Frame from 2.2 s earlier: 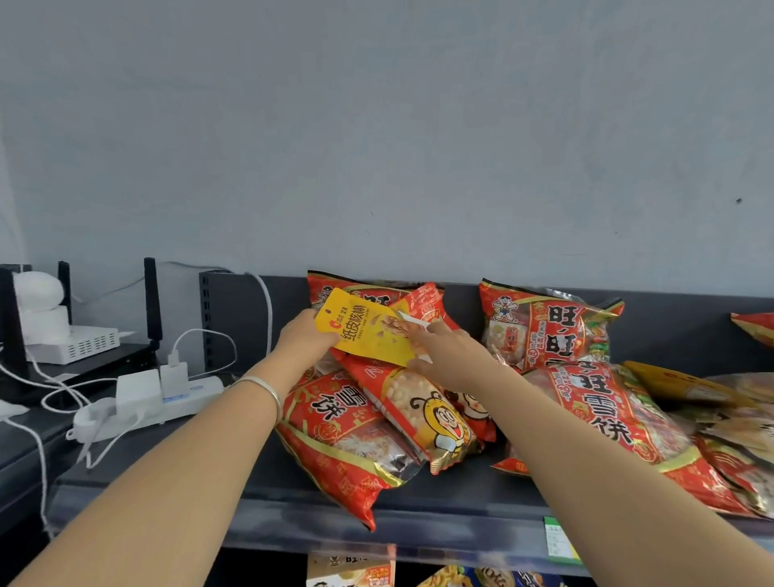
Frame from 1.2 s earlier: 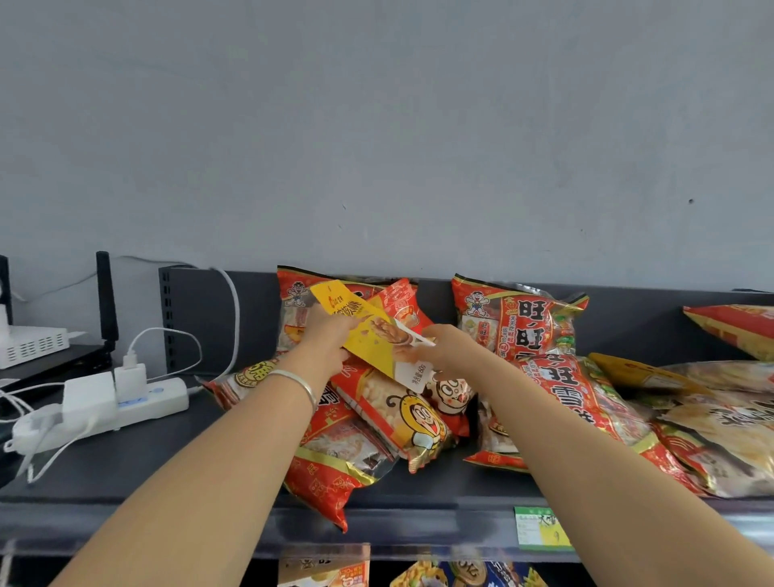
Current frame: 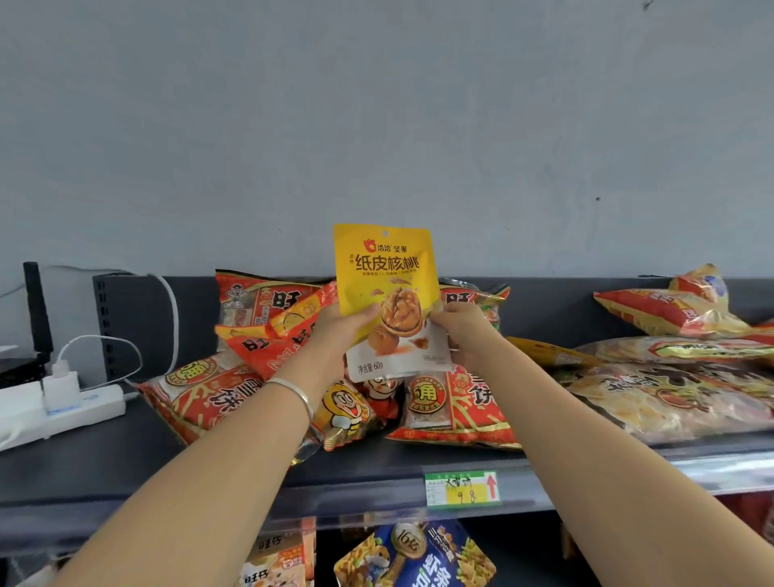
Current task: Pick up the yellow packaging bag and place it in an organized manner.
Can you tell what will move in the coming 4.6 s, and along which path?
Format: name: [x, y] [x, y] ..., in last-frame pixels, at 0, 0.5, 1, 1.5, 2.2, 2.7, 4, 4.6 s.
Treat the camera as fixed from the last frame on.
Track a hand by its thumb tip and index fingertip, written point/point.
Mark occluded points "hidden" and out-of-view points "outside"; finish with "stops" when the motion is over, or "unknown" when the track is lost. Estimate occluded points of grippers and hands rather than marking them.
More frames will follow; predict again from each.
yellow walnut pouch: [391, 303] [424, 327] [459, 293] [496, 300] [502, 300] [506, 302] outside outside
yellow walnut pouch: [547, 352] [547, 352] [547, 352] [552, 354] [590, 321] [562, 328] outside outside
left hand: [384, 303]/[380, 302] [413, 328]/[412, 316] [448, 295]/[449, 285] [485, 298]/[484, 287] [497, 303]/[489, 290] [509, 313]/[502, 304] outside outside
right hand: [431, 319]/[422, 323] [475, 336]/[466, 337] [522, 328]/[528, 315] [569, 359]/[567, 358] [596, 297]/[590, 298] [565, 329]/[561, 332] outside outside

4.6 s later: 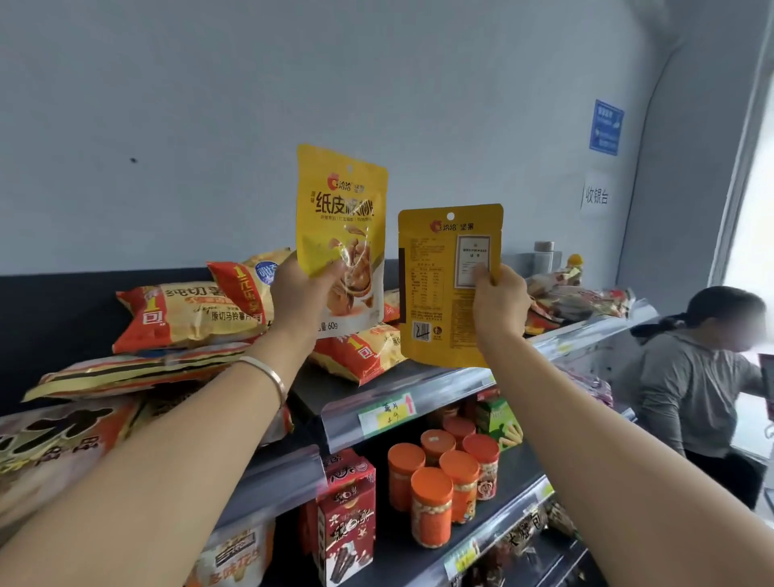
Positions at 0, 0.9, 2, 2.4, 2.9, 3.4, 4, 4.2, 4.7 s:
yellow walnut pouch: [341, 240] [372, 228] [351, 243] [351, 247] [350, 239] [412, 252] [445, 275] [437, 276] [439, 285]
yellow walnut pouch: [449, 286] [452, 257] [415, 260] [401, 284] [401, 297] [391, 293] stops
left hand: [343, 257]/[336, 246] [377, 240]/[374, 234] [365, 254]/[358, 248] [363, 256]/[359, 248] [365, 252]/[358, 242] [419, 243]/[385, 231] [455, 285]/[467, 265] [446, 284]/[439, 265] [392, 286]/[384, 276]
right hand: [487, 263]/[472, 277] [481, 239]/[471, 245] [446, 240]/[438, 246] [440, 263]/[436, 256] [420, 257]/[414, 251] [443, 247]/[443, 224] [464, 272]/[455, 273] [460, 270]/[452, 269] [415, 266]/[401, 262]

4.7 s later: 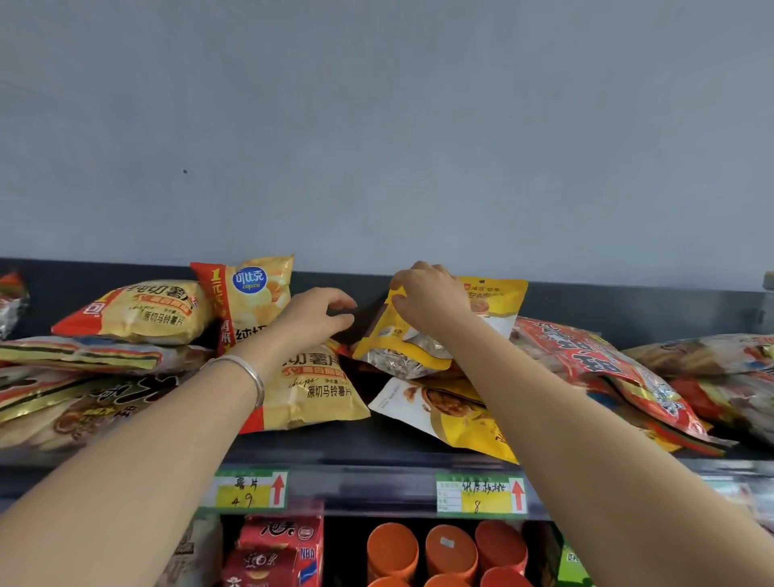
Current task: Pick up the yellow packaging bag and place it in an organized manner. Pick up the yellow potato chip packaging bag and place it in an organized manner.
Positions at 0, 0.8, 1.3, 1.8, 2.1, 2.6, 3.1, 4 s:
yellow and red potato chip bag: [247, 300] [261, 309] [277, 312] [307, 306] [304, 305] [312, 293] stops
yellow and red potato chip bag: [305, 390] [305, 390] [305, 390] [305, 390] [305, 390] [305, 390] [278, 381] [266, 325]
left hand: [352, 313]/[356, 297] [232, 276]/[231, 249] [258, 287]/[257, 260] [285, 276]/[288, 252] [279, 286]/[288, 265] [265, 315]/[274, 302] [279, 335]/[250, 321] [268, 316]/[244, 272]
right hand: [400, 289]/[393, 282] [264, 277]/[282, 243] [275, 273]/[289, 261] [322, 260]/[328, 256] [320, 264]/[329, 249] [325, 299]/[331, 304] [280, 333]/[305, 343] [283, 306]/[314, 297]

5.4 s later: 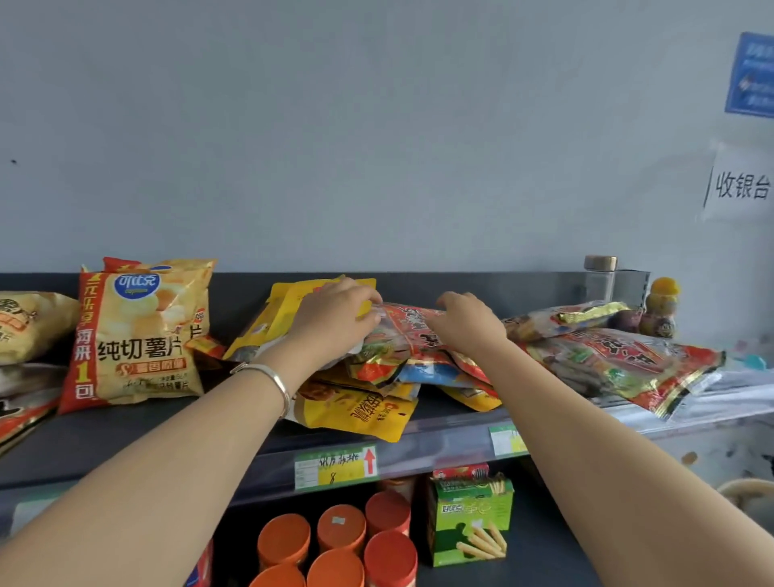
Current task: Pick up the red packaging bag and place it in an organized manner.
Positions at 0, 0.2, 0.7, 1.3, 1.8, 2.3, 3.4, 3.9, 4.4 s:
red rice cracker bag: [411, 339] [421, 337] [418, 338] [445, 287] [421, 270] [393, 273] [78, 255] outside outside
left hand: [379, 307]/[380, 294] [386, 309]/[386, 296] [386, 324]/[380, 300] [392, 314]/[375, 299] [373, 273]/[368, 279] [366, 273]/[346, 273] [88, 279]/[84, 299] outside unknown
right hand: [433, 316]/[439, 307] [444, 319]/[467, 324] [450, 320]/[475, 340] [530, 258]/[525, 266] [512, 256]/[500, 264] [466, 274]/[464, 285] [158, 273]/[163, 277] outside outside

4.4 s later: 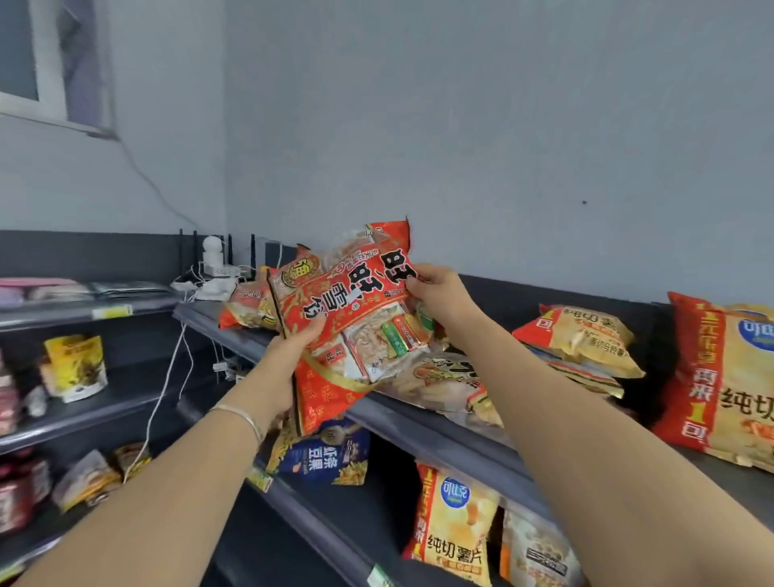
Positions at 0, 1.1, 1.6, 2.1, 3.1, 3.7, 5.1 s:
red rice cracker bag: [351, 317] [289, 261] [318, 250] [348, 282] [343, 308] [338, 283] [331, 308]
red rice cracker bag: [345, 339] [345, 339] [345, 339] [345, 339] [337, 364] [387, 331] [397, 332]
left hand: [330, 309]/[313, 330] [267, 271]/[269, 281] [310, 260]/[317, 279] [324, 273]/[316, 262] [333, 299]/[333, 283] [334, 291]/[332, 264] [362, 290]/[367, 278]
right hand: [408, 280]/[394, 281] [350, 227]/[346, 229] [324, 246]/[350, 247] [371, 266]/[393, 280] [389, 318]/[390, 325] [399, 274]/[397, 273] [413, 291]/[425, 291]

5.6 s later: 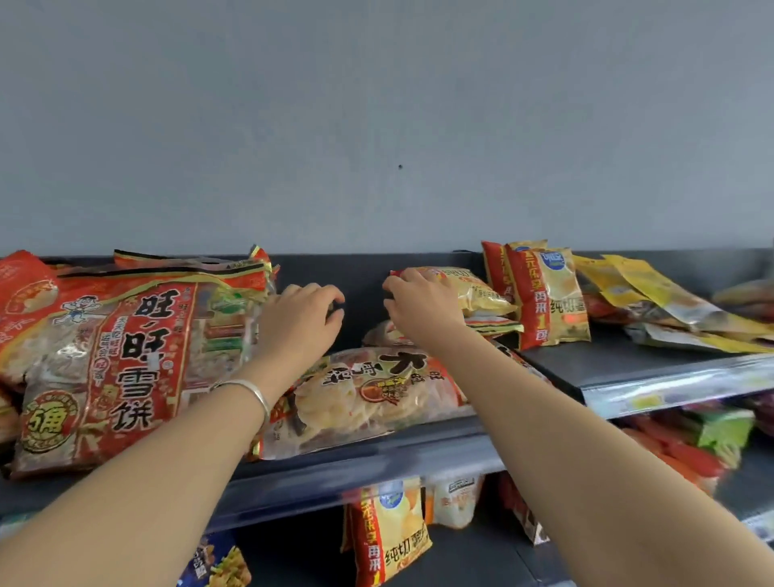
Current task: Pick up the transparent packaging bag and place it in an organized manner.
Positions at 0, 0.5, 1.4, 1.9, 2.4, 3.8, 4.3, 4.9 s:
transparent rice cracker bag: [747, 293] [747, 293] [747, 293] [747, 293] [747, 293] [729, 265] [726, 270] [726, 240]
left hand: [342, 302]/[341, 291] [574, 323]/[564, 316] [670, 269]/[666, 264] [713, 252]/[703, 257] outside [735, 240]/[729, 243] [761, 227]/[752, 226] [736, 245]/[710, 241]
right hand: [386, 293]/[387, 280] [610, 313]/[601, 305] [717, 278]/[709, 274] [732, 255]/[720, 254] outside outside [749, 276]/[737, 252] outside

